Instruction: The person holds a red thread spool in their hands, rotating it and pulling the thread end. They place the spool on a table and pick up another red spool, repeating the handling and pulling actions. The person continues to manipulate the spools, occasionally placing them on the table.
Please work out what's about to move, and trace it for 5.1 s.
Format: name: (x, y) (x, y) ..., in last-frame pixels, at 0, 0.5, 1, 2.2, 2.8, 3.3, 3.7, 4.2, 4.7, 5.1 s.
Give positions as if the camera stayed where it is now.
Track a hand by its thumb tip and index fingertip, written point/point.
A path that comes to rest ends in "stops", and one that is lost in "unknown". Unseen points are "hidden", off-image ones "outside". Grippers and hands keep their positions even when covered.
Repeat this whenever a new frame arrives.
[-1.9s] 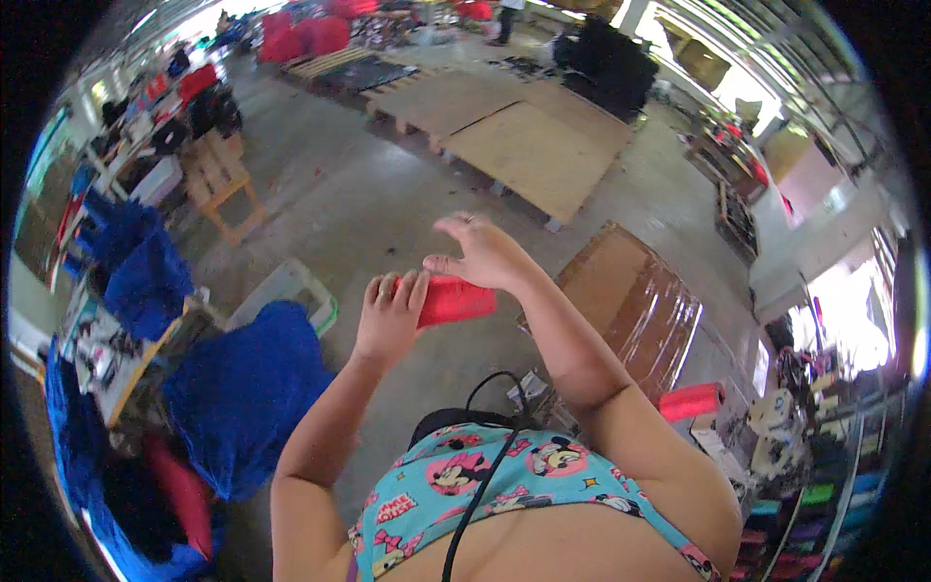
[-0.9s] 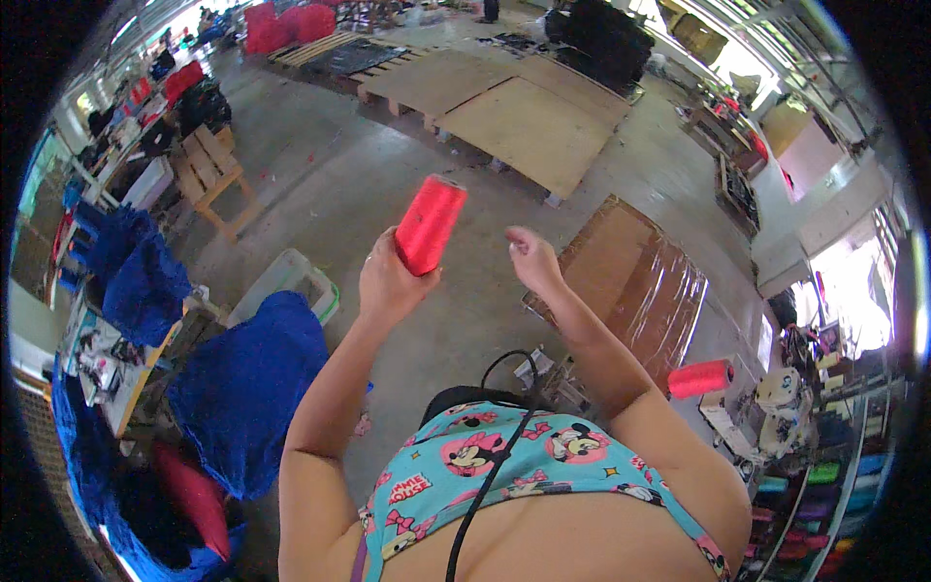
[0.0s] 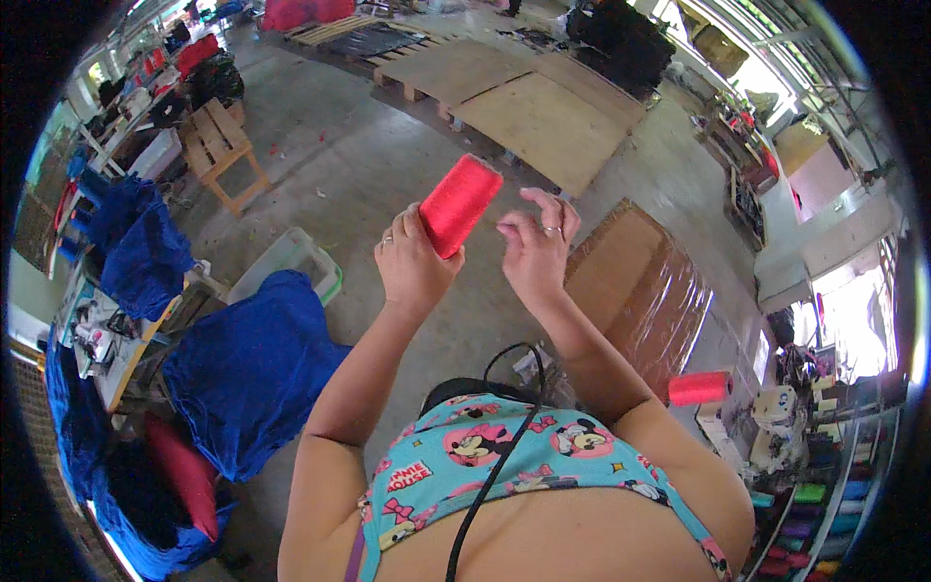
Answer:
slim red thread spool: (458, 207) (453, 208) (501, 228) (489, 227) (481, 277) (490, 237) (487, 235) (476, 253) (487, 310) (433, 247)
left hand: (455, 247)/(418, 206) (442, 243)/(413, 202) (499, 272)/(466, 225) (489, 266)/(496, 228) (462, 276)/(492, 286) (483, 264)/(468, 210) (436, 319)/(428, 309) (487, 303)/(459, 244) (457, 339)/(515, 304) (394, 239)/(445, 225)
right hand: (510, 227)/(508, 223) (526, 242)/(525, 236) (492, 210)/(501, 205) (508, 188)/(527, 186) (479, 233)/(480, 192) (501, 196)/(520, 184) (534, 175)/(532, 180) (463, 223)/(491, 195) (496, 246)/(474, 225) (556, 173)/(556, 151)

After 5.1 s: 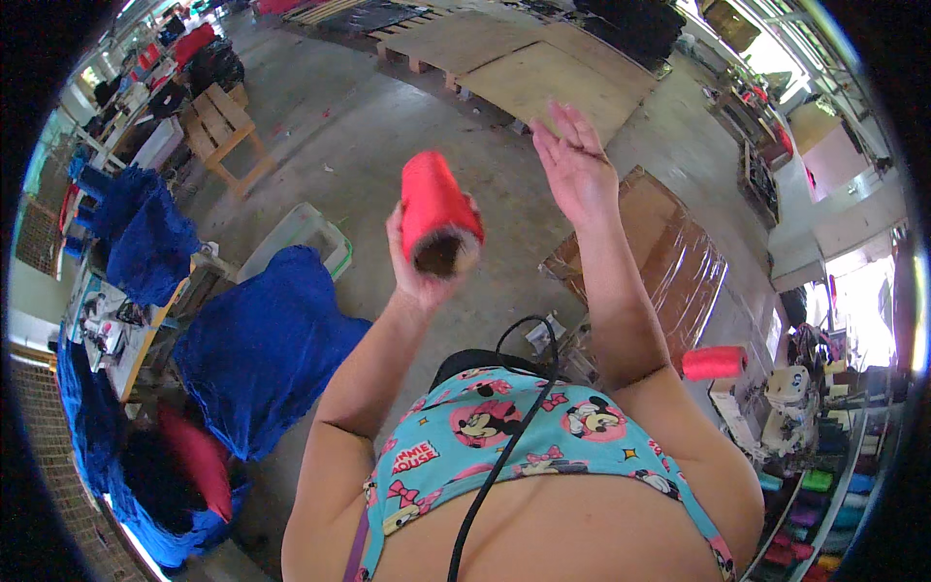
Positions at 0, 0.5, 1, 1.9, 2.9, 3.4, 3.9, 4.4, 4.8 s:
slim red thread spool: (438, 212) (425, 214) (417, 218) (411, 211) (459, 218) (476, 223) (493, 230) (483, 239) (458, 229)
left hand: (397, 205)/(450, 189) (394, 198)/(436, 186) (390, 207)/(431, 192) (402, 202)/(438, 194) (474, 248)/(438, 205) unknown
right hand: (564, 134)/(563, 112) (459, 210)/(451, 188) (472, 210)/(475, 210) (450, 242)/(458, 237) (549, 236)/(532, 210) (567, 224)/(563, 217) (518, 248)/(524, 220) (526, 219)/(526, 216) (567, 217)/(570, 214)

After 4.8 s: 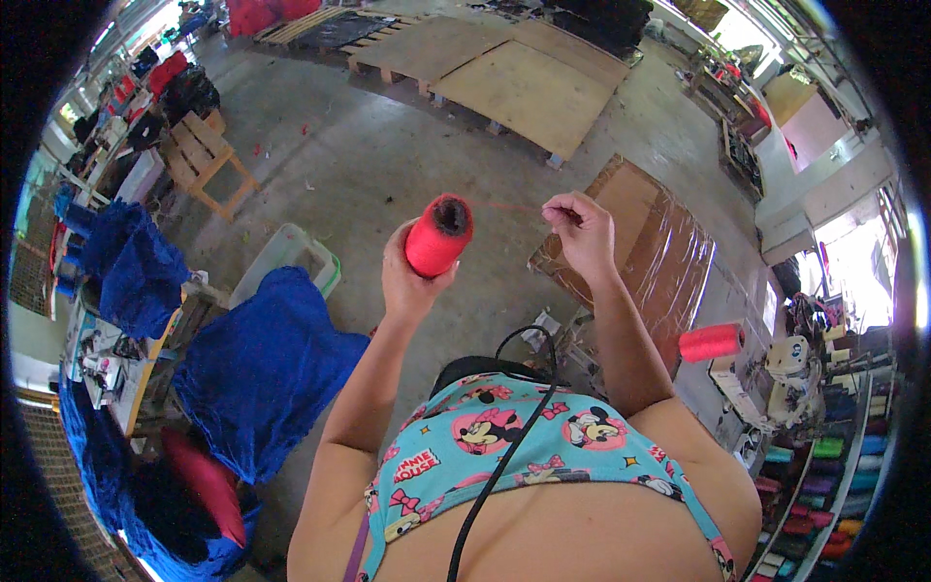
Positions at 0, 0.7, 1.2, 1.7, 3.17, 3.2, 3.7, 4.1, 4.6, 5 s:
slim red thread spool: (438, 236) (409, 227) (443, 233) (632, 256) (676, 292) stops
thick red thread spool: (710, 342) (710, 342) (710, 342) (710, 342) (775, 240) (766, 223) (447, 188) (455, 222) (465, 221) (466, 184)
left hand: (453, 263)/(418, 226) (442, 252)/(400, 217) (470, 266)/(436, 222) (481, 293)/(471, 254) (497, 268)/(490, 242) (506, 267)/(498, 234) (451, 234)/(399, 182) (469, 293)/(446, 212) (465, 249)/(471, 218) (475, 236)/(445, 193)
right hand: (546, 213)/(549, 209) (566, 261)/(555, 251) (496, 243)/(501, 193) (615, 236)/(645, 227) (763, 251)/(787, 254) (758, 234)/(782, 236) (455, 208)/(483, 144) (459, 194)/(438, 113) (467, 161)/(465, 140) (454, 157)/(485, 138)

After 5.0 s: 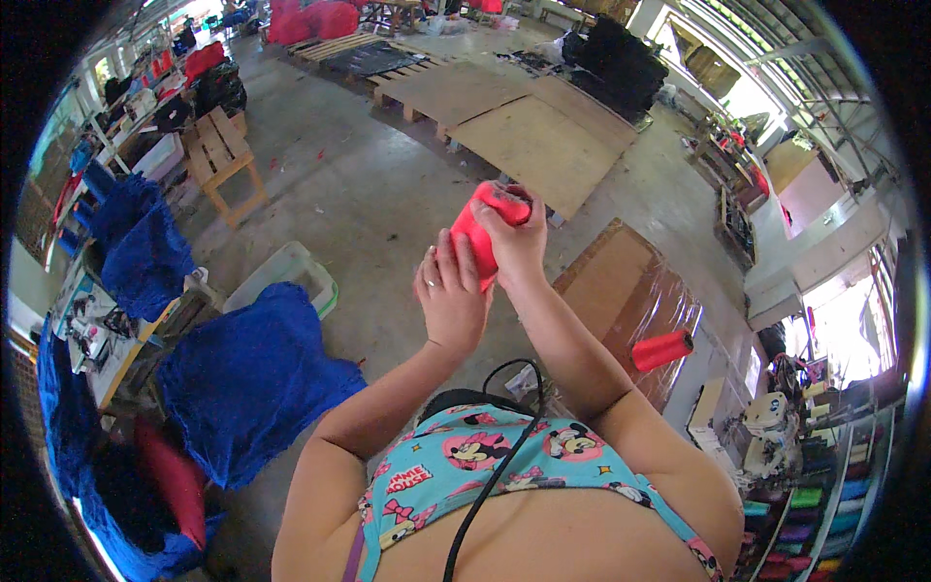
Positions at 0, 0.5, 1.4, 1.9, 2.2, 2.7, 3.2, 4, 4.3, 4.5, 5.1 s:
thick red thread spool: (486, 230) (474, 251) (484, 227) (486, 235) (491, 228) (514, 222) (522, 227) (531, 239) (547, 219) (544, 222) (501, 239)
left hand: (486, 279)/(466, 235) (407, 309)/(401, 308) (416, 307)/(414, 299) (433, 259)/(427, 245) (427, 273)/(423, 266) (446, 356)/(439, 353) (412, 326)/(413, 323) (454, 300)/(450, 302) (436, 368)/(435, 365) (371, 416)/(370, 413) (487, 289)/(457, 223)
right hand: (479, 203)/(507, 190) (512, 197)/(522, 198) (544, 178)/(536, 178) (531, 192)/(552, 189) (544, 189)/(563, 185) (566, 191)/(582, 183) (575, 213)/(597, 186) (550, 245)/(606, 208) (580, 214)/(627, 194) (577, 216)/(619, 195) (505, 217)/(544, 195)

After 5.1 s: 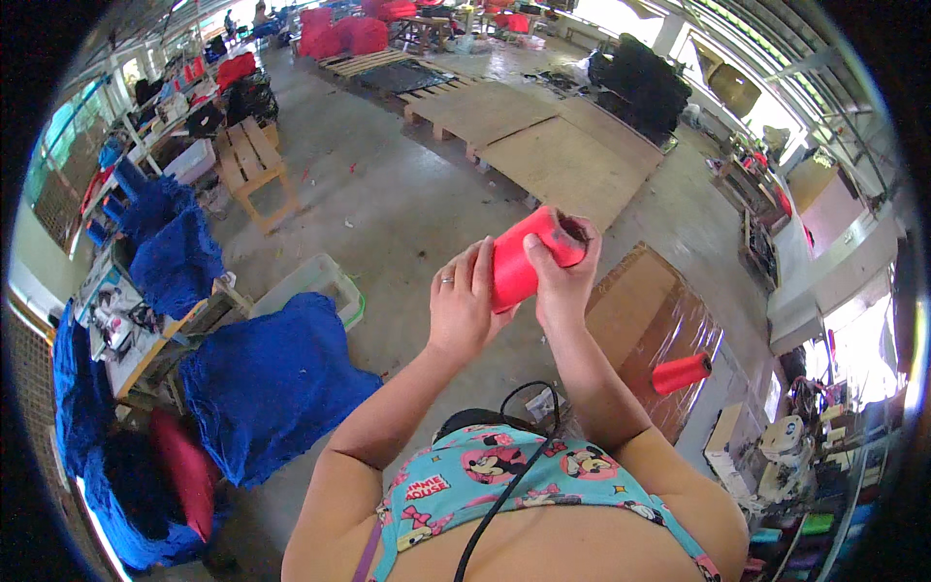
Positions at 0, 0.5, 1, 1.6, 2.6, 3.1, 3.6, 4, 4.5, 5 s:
thick red thread spool: (527, 259) (508, 305) (495, 333) (430, 293) (460, 292) (467, 296) (454, 292) (438, 270) (452, 278) (453, 300)
left hand: (512, 307)/(485, 242) (497, 329)/(507, 306) (456, 336)/(502, 336) (426, 313)/(427, 292) (474, 328)/(438, 279) (480, 336)/(445, 284) (454, 333)/(443, 285) (459, 322)/(412, 265) (439, 315)/(409, 266) (428, 334)/(417, 276)
right hand: (531, 238)/(569, 217) (535, 239)/(508, 240) (552, 227)/(532, 213) (517, 265)/(509, 256) (501, 233)/(504, 211) (493, 242)/(493, 236) (524, 257)/(517, 242) (507, 233)/(504, 205) (479, 259)/(473, 248) (481, 278)/(466, 252)

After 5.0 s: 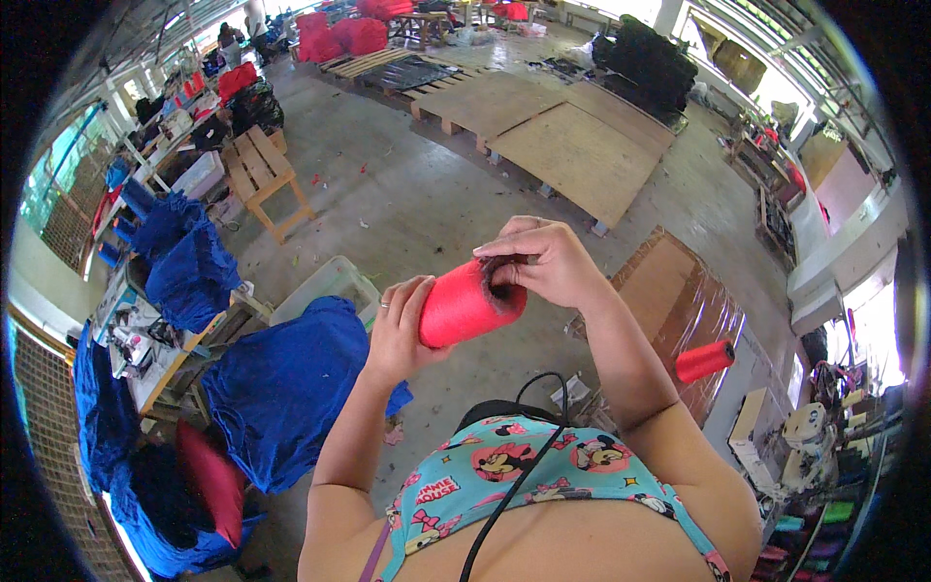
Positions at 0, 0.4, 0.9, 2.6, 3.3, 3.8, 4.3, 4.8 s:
thick red thread spool: (470, 303) (468, 305) (416, 273) (436, 286) (458, 305) (445, 287) (458, 283) (449, 272)
left hand: (447, 337)/(433, 280) (456, 349)/(436, 285) (424, 315)/(379, 269) (418, 321)/(397, 274) (428, 338)/(420, 283) (421, 319)/(407, 271) (432, 318)/(427, 270) (435, 308)/(408, 265)
right hand: (497, 279)/(480, 254) (497, 271)/(485, 266) (540, 252)/(530, 241) (505, 277)/(493, 273) (482, 285)/(469, 261) (522, 277)/(514, 271) (490, 265)/(490, 254) (499, 268)/(502, 244)

